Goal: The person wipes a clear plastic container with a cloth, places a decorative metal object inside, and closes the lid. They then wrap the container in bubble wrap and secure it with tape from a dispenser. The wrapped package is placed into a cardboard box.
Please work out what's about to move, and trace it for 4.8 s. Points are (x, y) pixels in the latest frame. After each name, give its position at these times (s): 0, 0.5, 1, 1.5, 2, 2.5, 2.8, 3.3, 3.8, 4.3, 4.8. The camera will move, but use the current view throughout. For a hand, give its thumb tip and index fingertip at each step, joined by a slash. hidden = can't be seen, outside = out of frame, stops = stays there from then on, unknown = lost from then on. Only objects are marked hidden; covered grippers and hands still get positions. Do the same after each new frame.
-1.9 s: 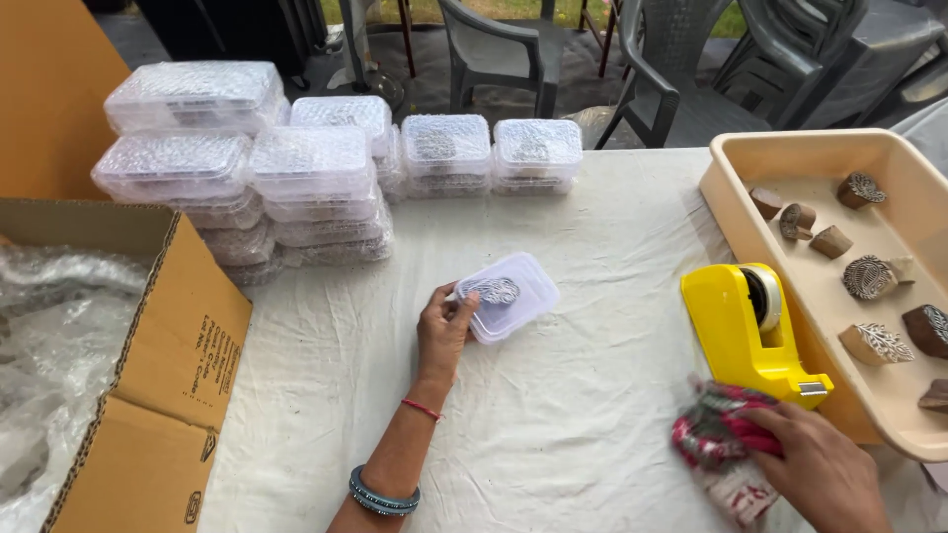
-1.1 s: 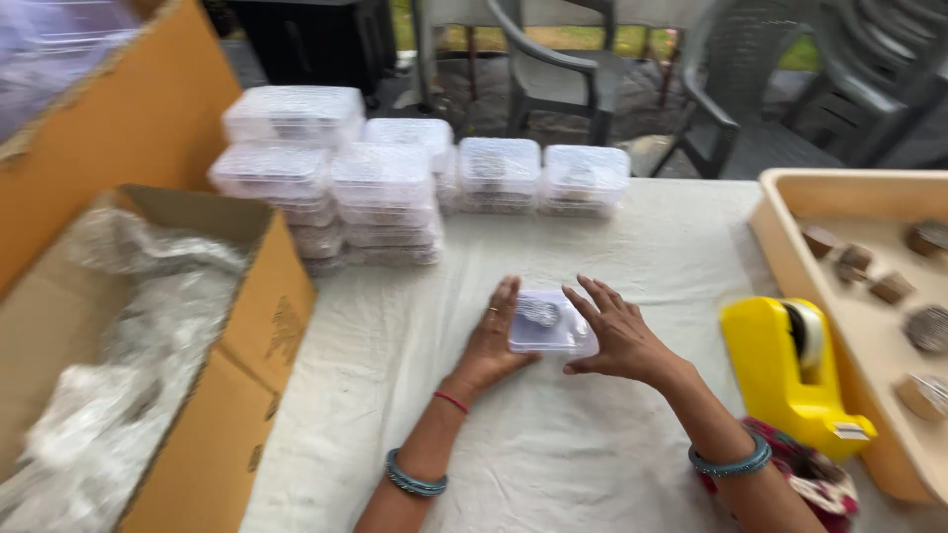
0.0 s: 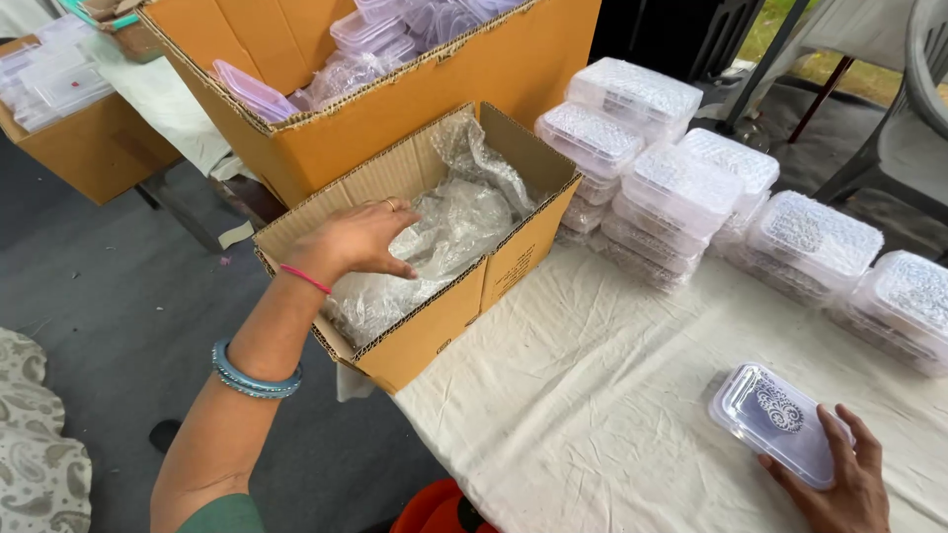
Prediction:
clear plastic container with carved block inside: (779, 425) (784, 425) (778, 425) (819, 432) stops
bubble wrap sheet: (403, 252) (421, 171) (498, 227) (835, 446) (738, 487) (750, 472) (760, 468) (782, 454) (793, 438) (794, 445) (784, 439)
left hand: (416, 280)/(425, 210) (380, 130)/(377, 127) (523, 170)/(532, 165) (846, 387)/(853, 384) (714, 420)/(703, 395) (708, 397)/(718, 368) (719, 385)/(734, 366) (720, 352)/(727, 337) (716, 393)/(736, 320) (737, 384)/(723, 317) (699, 388)/(715, 356)
right hand: (766, 463)/(826, 414) (770, 464)/(829, 414) (752, 467)/(815, 411) (787, 441)/(791, 421) (845, 445)/(828, 449) (853, 447)/(830, 441) (888, 459)/(858, 454) outside/(925, 485) outside/(930, 477) outside/(925, 490) outside/(935, 513)

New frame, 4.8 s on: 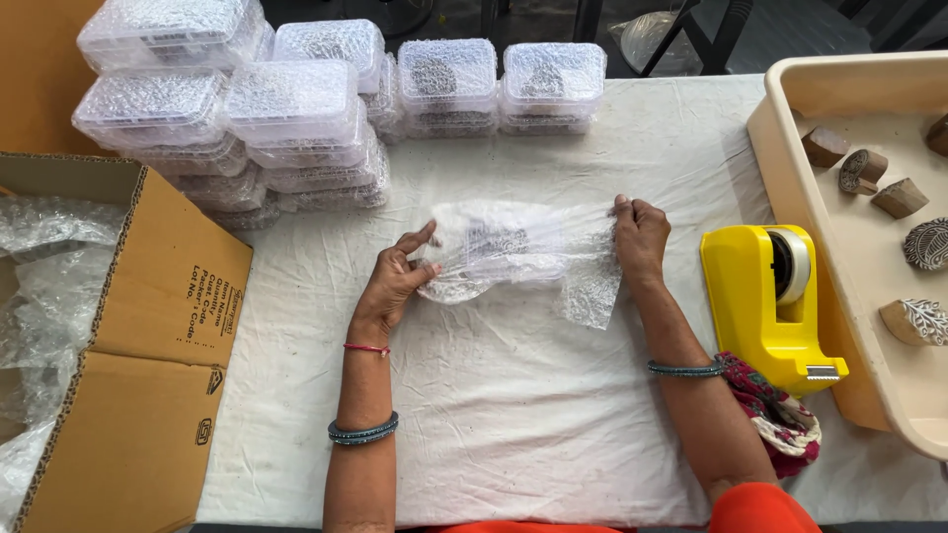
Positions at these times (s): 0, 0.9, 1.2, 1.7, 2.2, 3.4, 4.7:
bubble wrap sheet: (518, 255) (489, 244) (497, 250) (509, 238) (503, 233) stops
left hand: (440, 268)/(437, 228) (429, 275)/(413, 208) (419, 256)/(399, 205) (507, 277)/(507, 249) (506, 271)/(501, 240) (489, 267)/(487, 252) (489, 269)/(486, 264)
right hand: (621, 192)/(622, 225) (546, 235)/(554, 218) (557, 230)/(564, 222) (559, 226)/(587, 194) (523, 263)/(521, 256) (537, 244)/(544, 245) (560, 236)/(561, 234)

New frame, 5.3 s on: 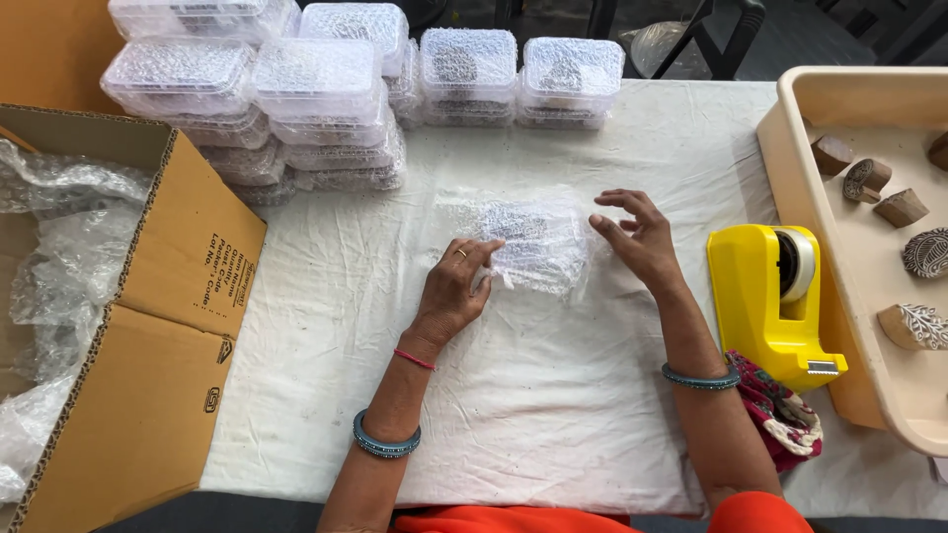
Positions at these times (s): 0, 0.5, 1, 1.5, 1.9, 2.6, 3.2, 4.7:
bubble wrap sheet: (512, 241) (522, 248) (533, 244) (529, 250) (507, 245) (519, 258) (526, 253) (525, 251)
left hand: (488, 279)/(501, 246) (493, 254)/(491, 253) (549, 257)/(534, 206) (548, 276)/(539, 217) (455, 223)/(429, 192) (520, 276)/(504, 182) (503, 279)/(489, 187) (481, 299)/(476, 230)
right hand: (590, 213)/(592, 207) (586, 225)/(586, 204) (588, 216)/(591, 212) (550, 197)/(546, 179) (549, 190)/(551, 191) (559, 207)/(558, 182) (571, 277)/(575, 195) (518, 298)/(524, 284)

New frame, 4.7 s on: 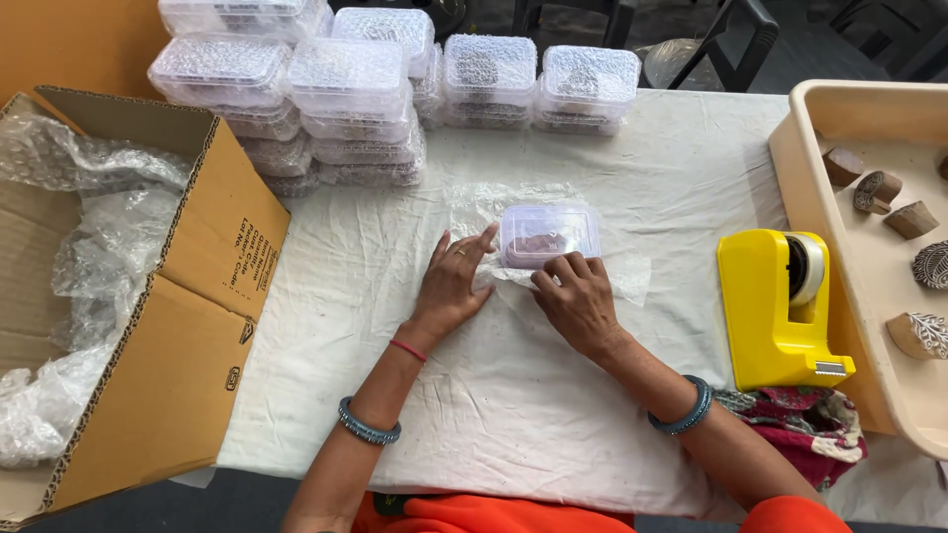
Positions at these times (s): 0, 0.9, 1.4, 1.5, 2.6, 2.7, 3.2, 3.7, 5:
left hand: (497, 292)/(495, 224) (496, 252)/(491, 251) (498, 263)/(493, 243) (501, 271)/(494, 251) (481, 228)/(489, 236) (481, 227)/(487, 235) (487, 253)/(494, 245) (555, 301)/(557, 252) (577, 306)/(576, 257)
right hand: (533, 292)/(540, 279) (519, 279)/(518, 254) (513, 266)/(512, 256) (513, 263)/(512, 256) (580, 243)/(588, 240) (583, 231)/(589, 232) (577, 232)/(589, 233) (577, 229)/(590, 230) (586, 223)/(594, 221)

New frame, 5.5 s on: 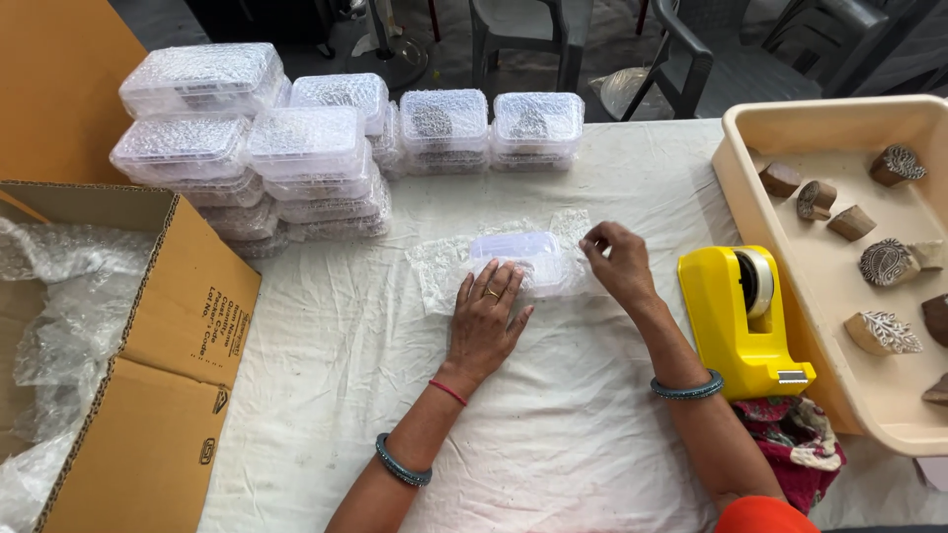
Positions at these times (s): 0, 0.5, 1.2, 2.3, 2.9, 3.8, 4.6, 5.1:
clear plastic container with carved block inside: (518, 264) (521, 267) (536, 285) (539, 300) (532, 298) stops
bubble wrap sheet: (501, 264) (495, 269) (521, 291) (519, 297) (521, 296) (506, 295) stops
left hand: (530, 309)/(518, 270) (526, 308)/(518, 272) (548, 294)/(534, 250) (535, 288)/(521, 269) (533, 285)/(526, 278) (542, 296)/(552, 270) (539, 291)/(530, 268) (506, 267)/(514, 238)
right hand: (582, 242)/(587, 242) (527, 230)/(529, 223) (542, 254)/(545, 252) (547, 299)/(541, 283) (588, 275)/(578, 224) (548, 329)/(545, 295) (546, 299)/(537, 262) (531, 330)/(536, 293)

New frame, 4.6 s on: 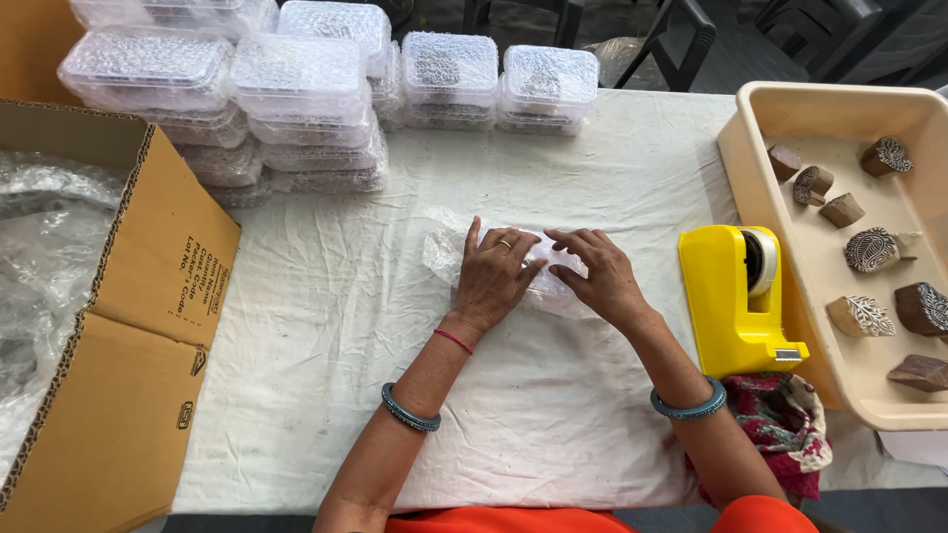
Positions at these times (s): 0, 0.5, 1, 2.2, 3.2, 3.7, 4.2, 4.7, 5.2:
left hand: (547, 262)/(537, 237) (518, 235)/(522, 204) (521, 277)/(534, 217) (511, 265)/(555, 263) (512, 270)/(553, 265) (521, 278)/(547, 269) (524, 274)/(547, 265) (521, 272)/(555, 261) (523, 273)/(551, 269)
right hand: (552, 270)/(545, 232) (536, 301)/(542, 263) (540, 275)/(554, 274) (623, 334)/(624, 266) (581, 264)/(577, 258) (570, 287)/(559, 269) (562, 286)/(550, 273) (553, 277)/(563, 249) (567, 313)/(571, 283)

